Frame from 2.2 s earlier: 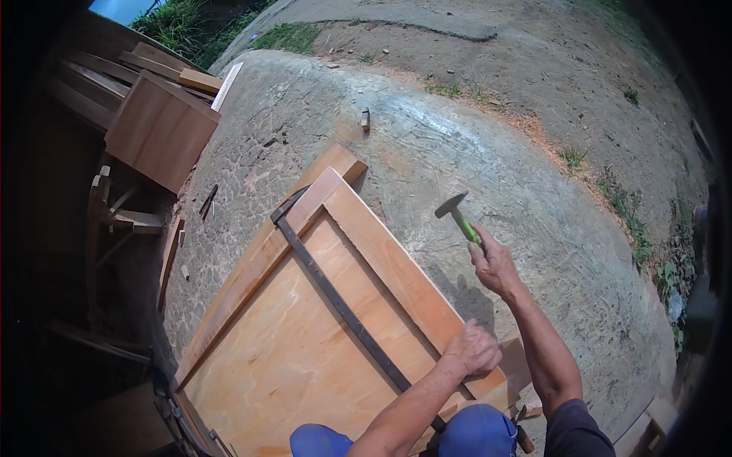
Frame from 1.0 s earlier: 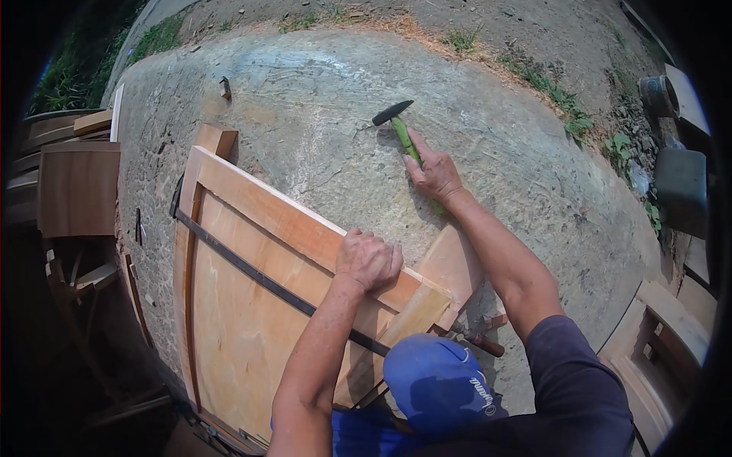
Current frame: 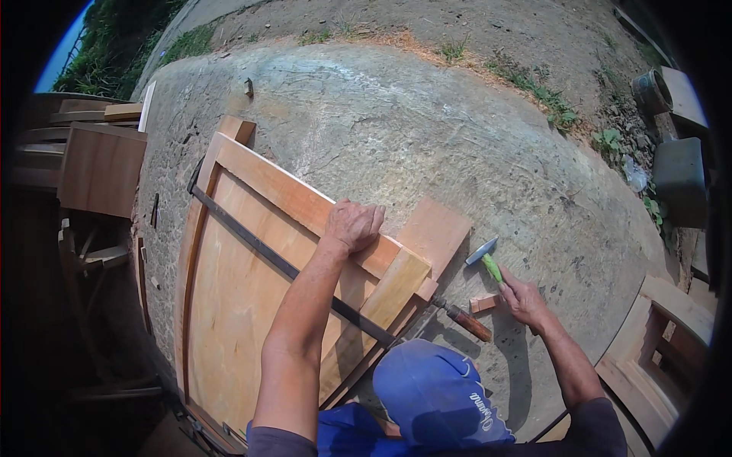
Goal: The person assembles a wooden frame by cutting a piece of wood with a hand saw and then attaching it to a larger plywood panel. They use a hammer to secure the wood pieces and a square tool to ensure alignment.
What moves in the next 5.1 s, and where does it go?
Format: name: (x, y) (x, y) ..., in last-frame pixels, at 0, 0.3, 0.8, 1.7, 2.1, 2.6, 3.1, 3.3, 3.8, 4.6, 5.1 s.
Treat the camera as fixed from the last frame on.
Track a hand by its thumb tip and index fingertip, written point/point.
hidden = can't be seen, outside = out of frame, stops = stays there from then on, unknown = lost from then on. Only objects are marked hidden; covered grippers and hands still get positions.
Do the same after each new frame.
hammer with green handle: (493, 268) (501, 259) (511, 250) (510, 215) (401, 441) outside outside outside hidden hidden outside
left hand: (380, 211)/(370, 221) (384, 210)/(374, 221) (390, 221)/(366, 194) (284, 368)/(284, 348) outside outside outside outside outside stops
right hand: (504, 283)/(500, 260) (506, 278)/(506, 253) (512, 267)/(516, 244) (529, 238)/(533, 224) outside/(434, 441) outside outside outside outside outside outside

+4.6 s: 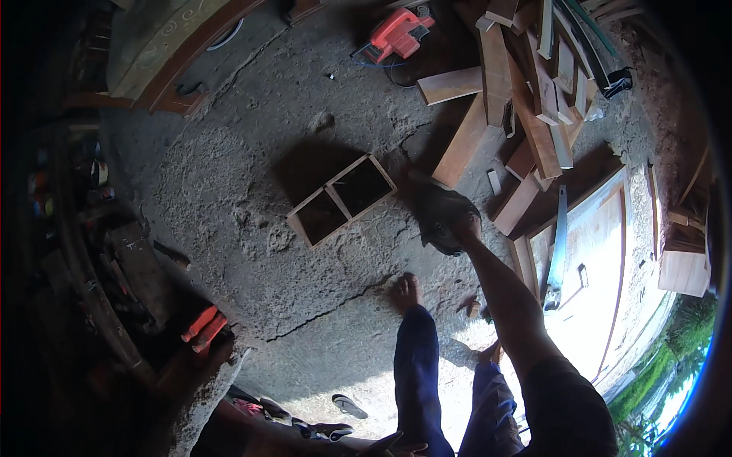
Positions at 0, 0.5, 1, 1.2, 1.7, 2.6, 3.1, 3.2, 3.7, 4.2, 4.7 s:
hammer with green handle: hidden (396, 452) (424, 439) outside outside outside outside outside outside outside outside
small metal nails: hidden hidden (444, 409) hidden hidden hidden hidden hidden outside outside outside
left hand: (404, 438)/(414, 434) (413, 448)/(424, 444) (411, 409)/(442, 365) (507, 441)/(542, 434) outside outside outside outside outside outside outside
right hand: (448, 217)/(452, 218) (451, 225)/(448, 222) (482, 394)/(469, 390) (491, 436)/(491, 423) outside outside outside outside outside outside outside

